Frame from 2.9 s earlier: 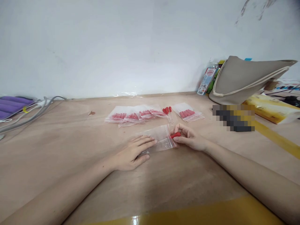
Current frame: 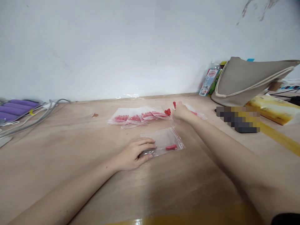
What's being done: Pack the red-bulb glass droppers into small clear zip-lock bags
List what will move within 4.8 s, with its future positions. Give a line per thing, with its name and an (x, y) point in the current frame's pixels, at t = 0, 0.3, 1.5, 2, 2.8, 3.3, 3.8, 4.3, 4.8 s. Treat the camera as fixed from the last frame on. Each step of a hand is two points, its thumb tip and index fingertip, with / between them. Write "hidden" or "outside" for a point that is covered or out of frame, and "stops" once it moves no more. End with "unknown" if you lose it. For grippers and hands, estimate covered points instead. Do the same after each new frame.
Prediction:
red-bulb glass dropper: (175, 108) (190, 123) (165, 145) stops
red-bulb glass dropper: (170, 115) (170, 115) (170, 115) (170, 115) (188, 122) (176, 133) (164, 141) stops
red-bulb glass dropper: hidden hidden hidden hidden (175, 116) (175, 116) (175, 116) (175, 115) (190, 121)
right hand: (170, 112)/(172, 106) (186, 123)/(191, 112) (176, 142)/(177, 143) (173, 115)/(175, 111) (186, 117)/(188, 112) (178, 133)/(181, 131) (173, 136)/(174, 138) (171, 113)/(175, 111) (185, 119)/(193, 111)

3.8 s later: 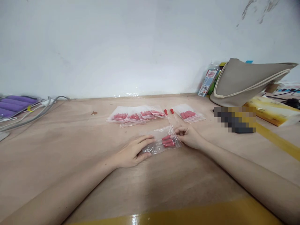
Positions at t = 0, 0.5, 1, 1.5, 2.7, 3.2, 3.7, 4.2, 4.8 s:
red-bulb glass dropper: (174, 115) (174, 115) (188, 120) (172, 131) (160, 137) stops
red-bulb glass dropper: (167, 115) (167, 115) (167, 115) (167, 115) (166, 114) (187, 114) (179, 127) (175, 131) (164, 138)
right hand: (171, 135)/(172, 137) (170, 113)/(174, 111) (184, 119)/(192, 111) (176, 125)/(177, 124) (166, 112)/(167, 113) (186, 106)/(190, 104) (184, 119)/(188, 118) (180, 125)/(184, 124) (171, 134)/(175, 130)

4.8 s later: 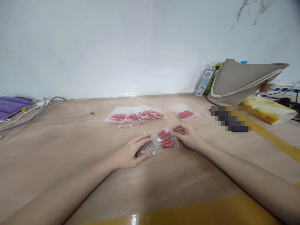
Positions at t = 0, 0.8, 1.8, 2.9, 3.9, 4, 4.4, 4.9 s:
clear zip-lock bag: (159, 141) (156, 141) (162, 136) (162, 133) (161, 135) (162, 135) (162, 135) (187, 119)
red-bulb glass dropper: (163, 146) (153, 145) hidden hidden hidden hidden hidden hidden
red-bulb glass dropper: (162, 143) (154, 143) hidden hidden hidden hidden hidden hidden
left hand: (149, 155)/(153, 140) (142, 137)/(144, 132) (155, 148)/(161, 141) (160, 141)/(161, 141) (156, 143)/(155, 143) (153, 143)/(153, 143) (152, 142)/(150, 144) (159, 120)/(158, 108)
right hand: (170, 134)/(173, 130) (171, 142)/(168, 137) (175, 141)/(172, 141) (171, 140)/(172, 142) (175, 140)/(173, 141) (175, 140)/(173, 141) (174, 141)/(171, 139) (198, 121)/(192, 117)

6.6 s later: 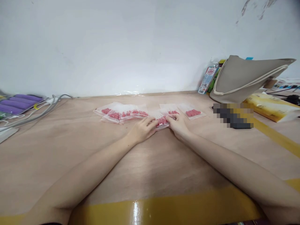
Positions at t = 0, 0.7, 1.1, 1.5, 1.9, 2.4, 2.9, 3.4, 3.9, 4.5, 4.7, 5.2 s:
zip-lock bag of red droppers: (192, 112) (192, 112) (192, 112) (192, 112) (192, 112) (192, 112) (193, 112) (193, 112) (199, 98) (159, 121) stops
zip-lock bag of red droppers: (160, 121) (158, 119) (158, 119) (156, 116) (158, 119) (158, 119) (176, 104) (178, 109) stops
left hand: (156, 128)/(158, 124) (151, 126)/(150, 129) (155, 125)/(154, 127) (164, 125)/(161, 127) (156, 125)/(153, 128) (147, 124)/(146, 128) (148, 121)/(148, 114) (147, 122)/(147, 117) (146, 122)/(146, 118) (154, 129)/(154, 131) (153, 129)/(152, 131) (154, 129)/(151, 131)
right hand: (165, 116)/(166, 117) (170, 124)/(169, 128) (169, 124)/(168, 127) (166, 126)/(166, 127) (169, 125)/(169, 126) (171, 124)/(170, 125) (187, 111)/(183, 111) (194, 110)/(202, 113) (203, 96)/(204, 99) (165, 123)/(168, 121) (172, 130)/(169, 124) (170, 126)/(171, 128)

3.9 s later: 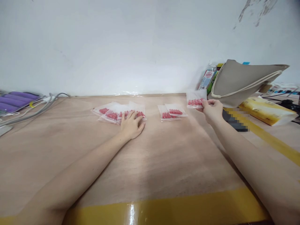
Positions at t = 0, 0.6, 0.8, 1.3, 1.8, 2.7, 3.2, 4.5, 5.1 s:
zip-lock bag of red droppers: (196, 100) (156, 122) (156, 122) (156, 123) (155, 119) (155, 119) (154, 122) (182, 112) (184, 112)
zip-lock bag of red droppers: (139, 112) (139, 112) (139, 112) (139, 112) (139, 112) (139, 112) (139, 112) (140, 113) (150, 118)
left hand: (144, 123)/(144, 118) (151, 130)/(151, 132) (151, 130)/(150, 132) (151, 130)/(148, 132) (162, 128)/(160, 130) (160, 128)/(158, 130) (145, 129)/(143, 131) (143, 117)/(145, 117) (147, 125)/(148, 125)
right hand: (200, 99)/(202, 101) (162, 124)/(166, 122) (169, 131)/(167, 125) (167, 128)/(169, 129) (164, 129)/(165, 130) (165, 127)/(165, 129) (167, 127)/(166, 128) (187, 116)/(190, 113) (160, 123)/(160, 125)

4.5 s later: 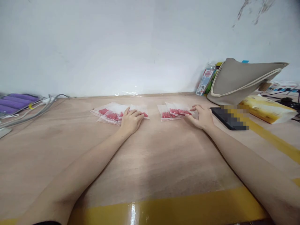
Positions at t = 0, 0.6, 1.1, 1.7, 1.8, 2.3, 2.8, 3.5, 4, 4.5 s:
zip-lock bag of red droppers: (140, 113) (150, 118) (151, 117) (150, 114) (150, 114) (151, 116) (151, 117) (151, 114) (186, 103) (187, 109)
zip-lock bag of red droppers: (123, 113) (123, 113) (123, 113) (123, 113) (123, 113) (123, 113) (123, 113) (123, 113) (129, 112) (146, 114)
left hand: (143, 117)/(145, 117) (147, 125)/(148, 125) (150, 122)/(151, 122) (157, 122)/(155, 124) (157, 122)/(155, 123) (150, 122)/(148, 124) (142, 122)/(140, 124) (140, 121)/(145, 117) (135, 119)/(136, 114) (151, 121)/(154, 117)
right hand: (187, 115)/(190, 113) (160, 123)/(160, 125) (159, 122)/(161, 124) (159, 122)/(161, 124) (159, 122)/(161, 124) (161, 121)/(162, 124) (161, 121)/(162, 123) (161, 116)/(158, 118) (194, 104)/(192, 105) (170, 121)/(171, 118)

